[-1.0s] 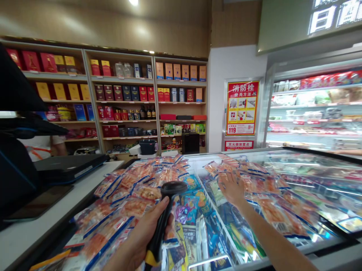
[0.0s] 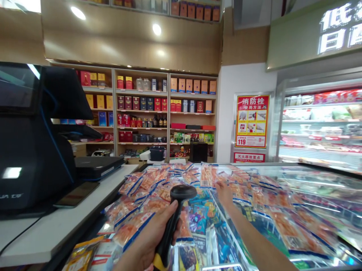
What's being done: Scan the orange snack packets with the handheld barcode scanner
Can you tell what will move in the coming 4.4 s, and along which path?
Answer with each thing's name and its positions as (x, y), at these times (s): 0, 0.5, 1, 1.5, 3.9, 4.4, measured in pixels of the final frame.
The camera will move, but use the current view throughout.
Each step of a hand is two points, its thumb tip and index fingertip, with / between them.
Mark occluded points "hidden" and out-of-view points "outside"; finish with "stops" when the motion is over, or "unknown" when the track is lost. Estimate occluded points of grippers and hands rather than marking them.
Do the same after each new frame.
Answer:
black and yellow barcode scanner: (173, 219) (193, 216) (191, 210) (181, 215) (196, 234) (172, 222)
orange snack packet: (208, 177) (220, 179) (239, 177) (228, 181) hidden hidden
orange snack packet: hidden hidden hidden hidden (223, 185) (245, 202)
left hand: (177, 200)/(182, 213) (198, 199)/(202, 211) (196, 193)/(198, 204) (186, 198)/(187, 211) (201, 214)/(201, 231) (178, 206)/(178, 219)
right hand: (216, 183)/(214, 186) (227, 186)/(225, 187) (244, 179)/(244, 183) (226, 183)/(227, 178) (232, 187)/(231, 186) (257, 201)/(257, 191)

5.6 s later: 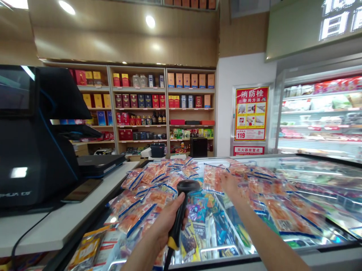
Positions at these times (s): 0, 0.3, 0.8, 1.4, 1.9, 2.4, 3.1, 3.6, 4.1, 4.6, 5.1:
black and yellow barcode scanner: (180, 210) (188, 209) (182, 204) (160, 206) (149, 207) (127, 213) (176, 210) (177, 198) (168, 192) (162, 191) (168, 195)
orange snack packet: (214, 178) (216, 177) (244, 175) (232, 174) hidden hidden hidden hidden hidden hidden hidden
orange snack packet: hidden hidden hidden hidden (161, 201) (184, 187) (208, 172) (218, 164) (219, 163) hidden hidden
left hand: (184, 193)/(188, 204) (192, 195)/(194, 208) (187, 189)/(191, 197) (165, 190)/(168, 199) (154, 192)/(156, 207) (134, 195)/(139, 208) (181, 193)/(185, 205) (183, 184)/(184, 193) (173, 179)/(175, 190) (164, 181)/(168, 193) (170, 184)/(174, 196)
right hand: (222, 174)/(220, 177) (224, 173)/(221, 178) (254, 170)/(253, 177) (223, 175)/(224, 170) (210, 188)/(210, 184) unknown

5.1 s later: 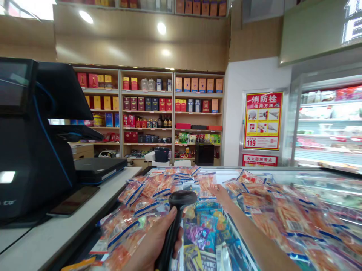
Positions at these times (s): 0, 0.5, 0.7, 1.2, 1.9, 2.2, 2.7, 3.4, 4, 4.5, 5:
black and yellow barcode scanner: (174, 226) (190, 238) (193, 237) (189, 242) (180, 244) (182, 244) (194, 248) (182, 235) (141, 241) (137, 253) (174, 255)
orange snack packet: (207, 185) (227, 185) (232, 185) (229, 193) hidden hidden hidden hidden hidden hidden hidden
orange snack packet: hidden hidden hidden hidden (219, 210) (219, 209) (223, 188) hidden hidden hidden hidden
orange snack packet: hidden hidden hidden hidden hidden hidden hidden hidden (183, 209) (191, 200) (220, 194)
left hand: (177, 208)/(182, 227) (194, 210)/(202, 224) (195, 209)/(205, 221) (192, 212)/(202, 228) (185, 215)/(193, 233) (187, 218)/(194, 232) (199, 218)/(207, 233) (188, 209)/(194, 222) (148, 215)/(154, 228) (147, 224)/(151, 245) (181, 225)/(191, 238)
right hand: (210, 187)/(213, 190) (224, 184)/(229, 189) (226, 184)/(231, 190) (225, 191)/(230, 196) (212, 222)/(209, 208) (224, 204)/(228, 208) (232, 186)/(231, 187) unknown

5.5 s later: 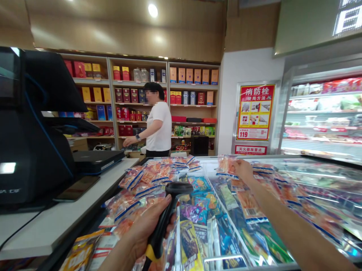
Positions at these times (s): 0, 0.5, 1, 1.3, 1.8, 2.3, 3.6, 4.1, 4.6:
black and yellow barcode scanner: (166, 216) (172, 208) (180, 215) (139, 218) (122, 244) (172, 224) (145, 193) (147, 217) (169, 216)
orange snack packet: (227, 166) (270, 183) (320, 204) hidden hidden hidden hidden hidden hidden
orange snack packet: (154, 251) (154, 251) (154, 251) (154, 251) (172, 218) (212, 179) hidden hidden hidden
orange snack packet: hidden hidden hidden hidden hidden hidden hidden (188, 169) (204, 168)
left hand: (172, 196)/(177, 208) (177, 192)/(182, 202) (186, 198)/(190, 207) (146, 200)/(155, 206) (129, 218)/(138, 231) (176, 202)/(184, 213) (146, 183)/(156, 195) (151, 198)/(159, 209) (172, 196)/(183, 206)

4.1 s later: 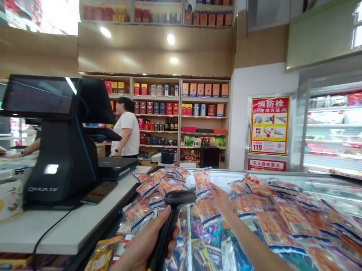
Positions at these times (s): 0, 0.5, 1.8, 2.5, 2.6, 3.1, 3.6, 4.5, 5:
black and yellow barcode scanner: (169, 226) (189, 228) (180, 221) (182, 237) (187, 240) (197, 227) (195, 219) (168, 215) (154, 227)
orange snack packet: (202, 181) (219, 181) (248, 204) hidden hidden hidden hidden hidden hidden
orange snack packet: (208, 211) (208, 211) (208, 211) (219, 192) (221, 190) (223, 187) (223, 187) (234, 192) hidden
left hand: (173, 206)/(179, 219) (192, 207)/(201, 219) (185, 202)/(189, 212) (186, 213)/(191, 229) (191, 215)/(196, 231) (200, 208)/(208, 221) (197, 204)/(203, 215) (172, 198)/(176, 208) (159, 207)/(165, 219)
right hand: (211, 187)/(209, 182) (229, 188)/(228, 182) (244, 209)/(242, 201) (228, 192)/(227, 195) (231, 190)/(230, 193) (234, 188)/(232, 190) (231, 187)/(230, 189) (224, 186)/(225, 185) (200, 194)/(200, 200)

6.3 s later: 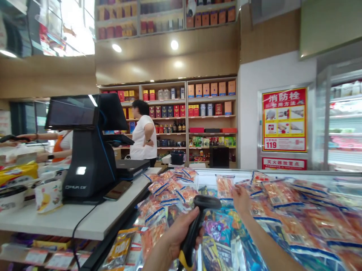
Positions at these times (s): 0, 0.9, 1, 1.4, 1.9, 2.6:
black and yellow barcode scanner: (196, 226) (170, 217) (167, 217) (167, 222) (188, 229) (182, 225)
orange snack packet: (225, 187) (243, 190) (248, 193) (248, 193) hidden hidden
orange snack packet: (182, 225) (182, 225) (182, 225) (196, 218) (227, 199) (248, 203)
left hand: (197, 206)/(204, 222) (173, 202)/(178, 212) (172, 202)/(176, 212) (172, 206)/(176, 218) (191, 211)/(198, 224) (185, 209)/(191, 221)
right hand: (234, 189)/(234, 185) (236, 190)/(237, 188) (215, 198)/(218, 205) (209, 200)/(208, 197) (235, 183)/(233, 180) (246, 206)/(246, 198)

